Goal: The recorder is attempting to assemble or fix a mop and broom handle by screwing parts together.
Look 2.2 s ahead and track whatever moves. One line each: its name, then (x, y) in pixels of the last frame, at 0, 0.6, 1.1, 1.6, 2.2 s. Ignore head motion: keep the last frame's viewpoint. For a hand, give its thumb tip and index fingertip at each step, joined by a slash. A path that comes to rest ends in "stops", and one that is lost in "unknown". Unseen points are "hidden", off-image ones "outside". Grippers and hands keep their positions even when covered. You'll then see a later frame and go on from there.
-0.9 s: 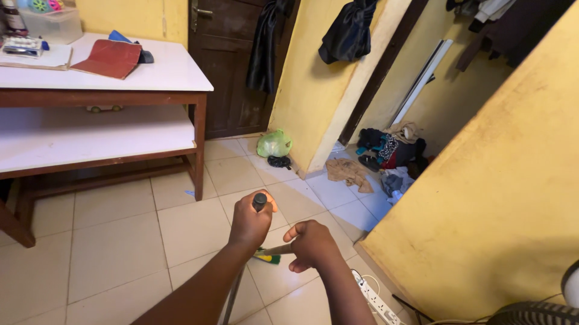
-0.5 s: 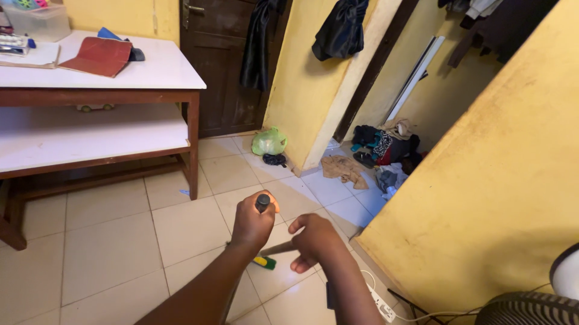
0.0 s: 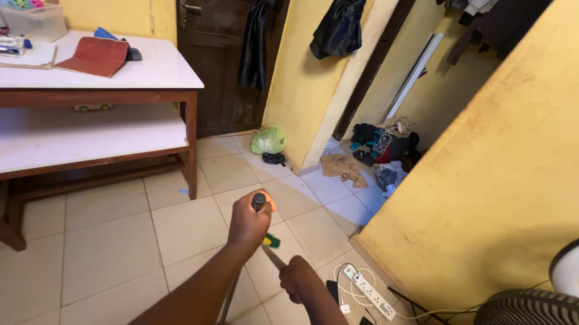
metal pole with black cap: (259, 202) (271, 200) (277, 200) (275, 198) (286, 202)
broom with green and yellow head: (274, 258) (293, 241) (292, 254) (295, 251) (302, 256)
left hand: (265, 204)/(271, 209) (277, 203)/(282, 209) (283, 202)/(287, 208) (282, 200)/(285, 205) (292, 205)/(294, 210)
right hand: (283, 276)/(284, 277) (304, 255)/(303, 261) (306, 274)/(303, 280) (307, 278)/(306, 280) (316, 275)/(313, 273)

